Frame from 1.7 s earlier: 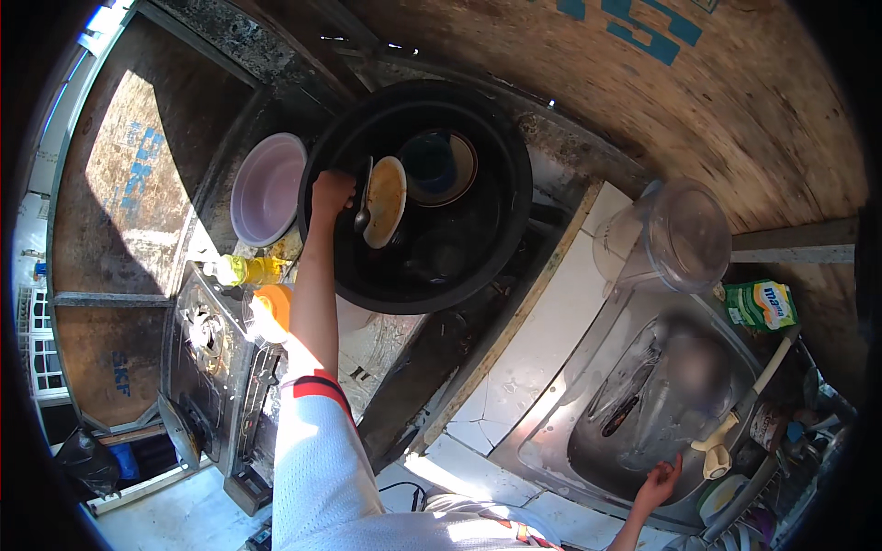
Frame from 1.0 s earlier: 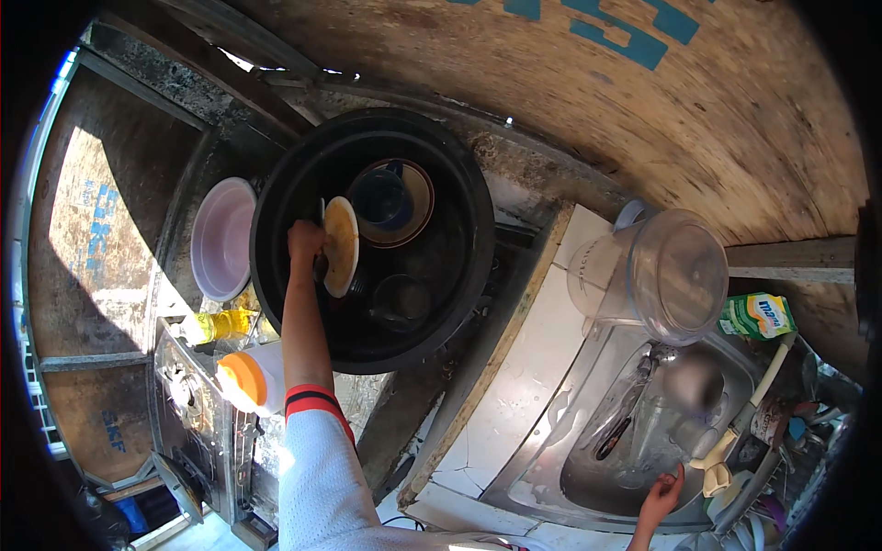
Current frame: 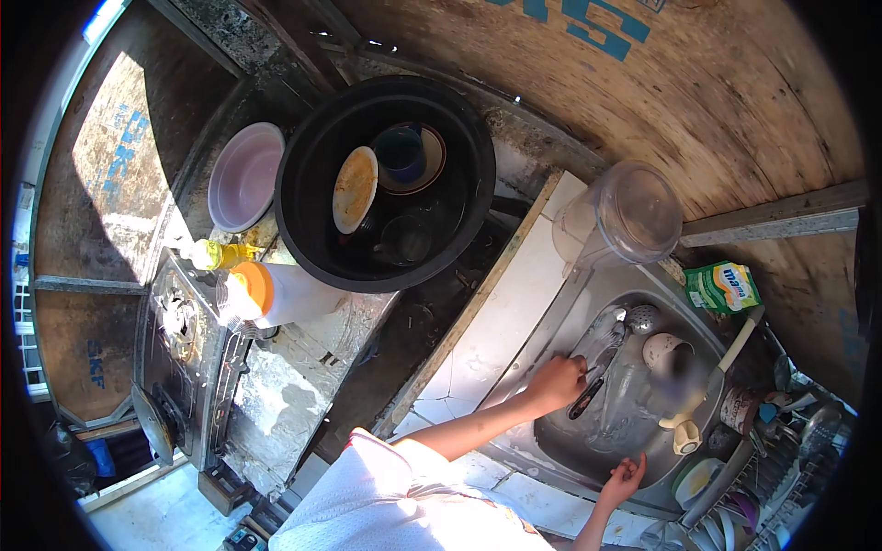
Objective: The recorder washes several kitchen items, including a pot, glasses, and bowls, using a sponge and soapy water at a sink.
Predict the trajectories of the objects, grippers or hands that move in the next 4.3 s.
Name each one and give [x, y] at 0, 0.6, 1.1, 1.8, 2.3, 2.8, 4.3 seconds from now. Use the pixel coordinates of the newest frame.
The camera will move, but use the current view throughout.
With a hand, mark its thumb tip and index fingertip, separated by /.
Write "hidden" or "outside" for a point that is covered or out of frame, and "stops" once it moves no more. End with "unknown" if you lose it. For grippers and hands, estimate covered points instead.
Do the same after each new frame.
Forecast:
metal spoon: [584, 372] [571, 398] stops
white plate with orange food stains: [354, 190] [363, 188] [361, 193] [351, 190] [343, 186] [464, 370] [586, 399]
left hand: [583, 374]/[582, 368] [337, 189]/[337, 188] [359, 139]/[352, 151] [337, 136]/[348, 143] [329, 117]/[340, 135] [428, 273]/[475, 278] [601, 361]/[601, 370]
right hand: [627, 462]/[644, 452] [611, 442]/[622, 431] [390, 187]/[395, 187] [365, 186]/[375, 184] [384, 167]/[388, 168] [541, 376]/[530, 375] [617, 409]/[626, 402]

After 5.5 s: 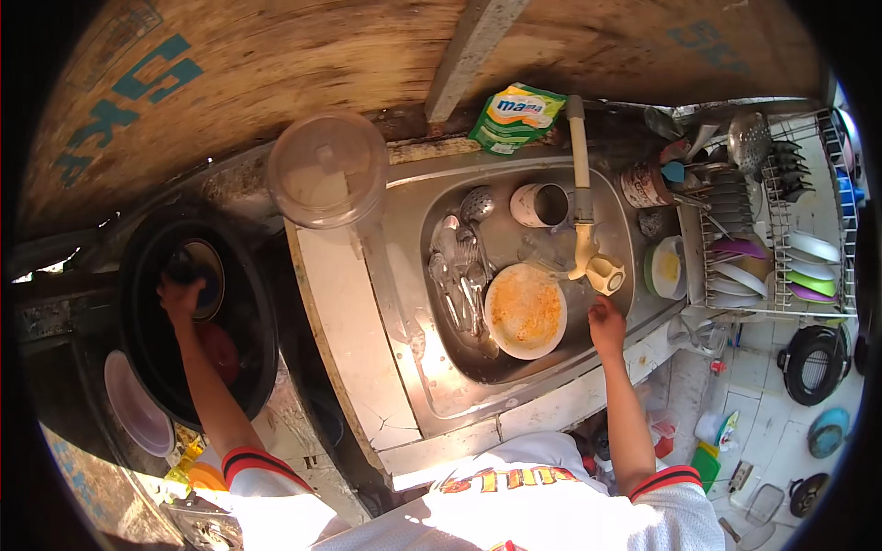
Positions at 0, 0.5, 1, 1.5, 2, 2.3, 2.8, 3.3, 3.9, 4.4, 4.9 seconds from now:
dark blue mug: [189, 275] [271, 367] [505, 246] [515, 246] [506, 245] stops
cream bowl with brown rim: [201, 280] [201, 280] [201, 280] [201, 280] [201, 280] [194, 291] [222, 285] [223, 284] [155, 321] [495, 345] [527, 312]
left hand: [200, 284]/[163, 266] [289, 402]/[219, 340] [514, 283]/[518, 219] [517, 276]/[514, 237] [174, 318]/[170, 318] [178, 313]/[175, 311] [184, 289]/[195, 280] [182, 283]/[202, 277] [116, 351]/[127, 333] [438, 328]/[453, 314] [472, 300]/[473, 297]
right hand: [592, 310]/[597, 299] [577, 310]/[580, 297] [602, 339]/[604, 326] [603, 324]/[603, 310] [598, 317]/[598, 301] [601, 322]/[600, 302] [606, 322]/[604, 301] [598, 320]/[597, 298] [582, 323]/[583, 306] [582, 336]/[576, 325] [557, 315]/[547, 305]

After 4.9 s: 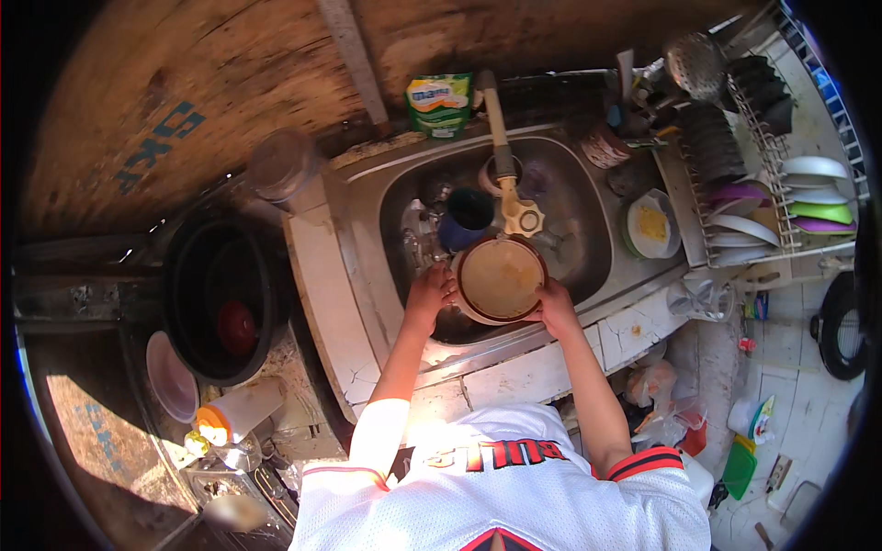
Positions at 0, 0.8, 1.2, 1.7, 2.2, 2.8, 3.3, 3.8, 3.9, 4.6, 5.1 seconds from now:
clear glass bowl: [233, 288] [233, 288] [254, 286] [362, 252] [429, 233] stops
red bowl with black outside: [236, 328] [236, 328] [236, 328] [236, 328] [236, 328] [236, 328] [262, 316] [239, 291] [301, 290] [511, 250] [520, 240]
left hand: [441, 264]/[450, 266] [280, 317]/[275, 280] [267, 316]/[253, 274] [381, 296]/[351, 222] [457, 257]/[413, 212] [265, 284]/[256, 276] [246, 339]/[247, 338] [213, 313]/[213, 292] [260, 310]/[263, 285] [441, 295]/[431, 275] [464, 296]/[460, 279]
right hand: [537, 286]/[530, 278] [563, 278]/[570, 270] [568, 280]/[578, 267] [580, 278]/[586, 264] [596, 290]/[602, 276] [599, 287]/[607, 271] [593, 279]/[598, 258] [549, 293]/[549, 275] [507, 310]/[503, 292] [549, 238]/[545, 216] [552, 235]/[548, 221]

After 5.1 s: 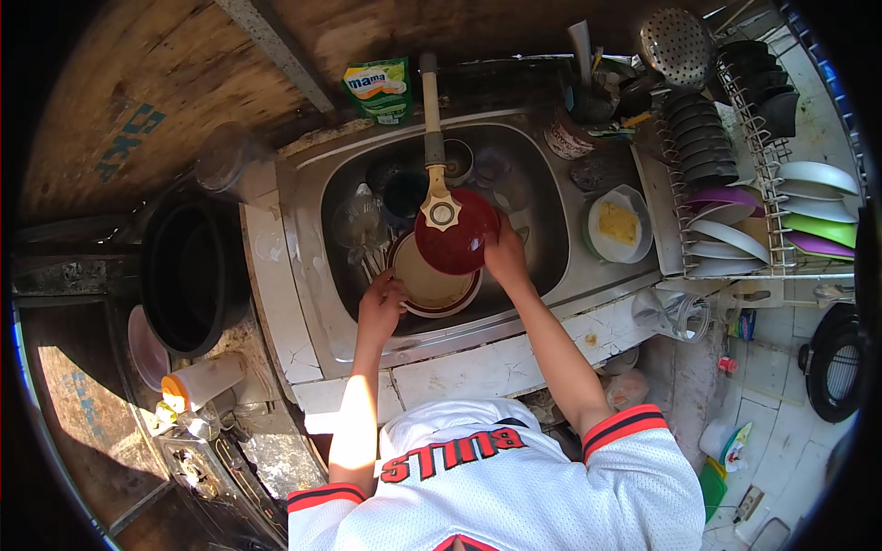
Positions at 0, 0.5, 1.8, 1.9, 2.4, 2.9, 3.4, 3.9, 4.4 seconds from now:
red bowl with black outside: [456, 231] [450, 246] [447, 241] [445, 242] [396, 280] [371, 292] [466, 338] [454, 346] [443, 307]
yellow sponge: [619, 223] [619, 223] [619, 223] [619, 223] [619, 223] [619, 223] [609, 216] [619, 215] [460, 302]
left hand: [393, 289]/[394, 271] [420, 287]/[417, 260] [411, 232]/[422, 222] [408, 234]/[420, 223] [358, 284]/[369, 269] [337, 309]/[345, 297] [443, 382]/[447, 378] [422, 354]/[410, 318] [410, 312]/[416, 289]
right hand: [488, 228]/[487, 212] [488, 233]/[490, 217] [473, 225]/[473, 217] [463, 225]/[463, 216] [435, 235]/[433, 227] [534, 229]/[538, 212] [596, 225]/[602, 198] [618, 196]/[620, 202] [455, 303]/[459, 278]

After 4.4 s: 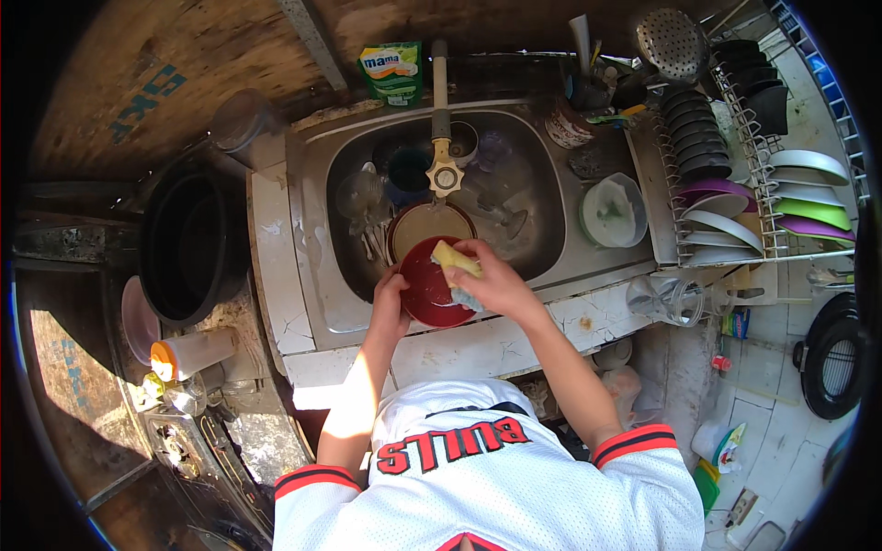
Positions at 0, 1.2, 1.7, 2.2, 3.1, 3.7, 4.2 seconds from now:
red bowl with black outside: [440, 282] [413, 267] [404, 265] [393, 258] [384, 261] [384, 250] [397, 233]
yellow sponge: [458, 269] [393, 241] [403, 237] [393, 235] [375, 244] [387, 266] [346, 242]
left hand: [407, 283]/[414, 262] [378, 274]/[378, 248] [369, 274]/[369, 247] [365, 267]/[365, 237] [353, 271]/[353, 244] [352, 255]/[352, 224] [352, 243]/[358, 224]
right hand: [452, 270]/[458, 248] [406, 254]/[408, 255] [404, 256]/[404, 257] [405, 255]/[406, 253] [389, 258]/[385, 252] [410, 257]/[412, 252] [369, 236]/[370, 229]

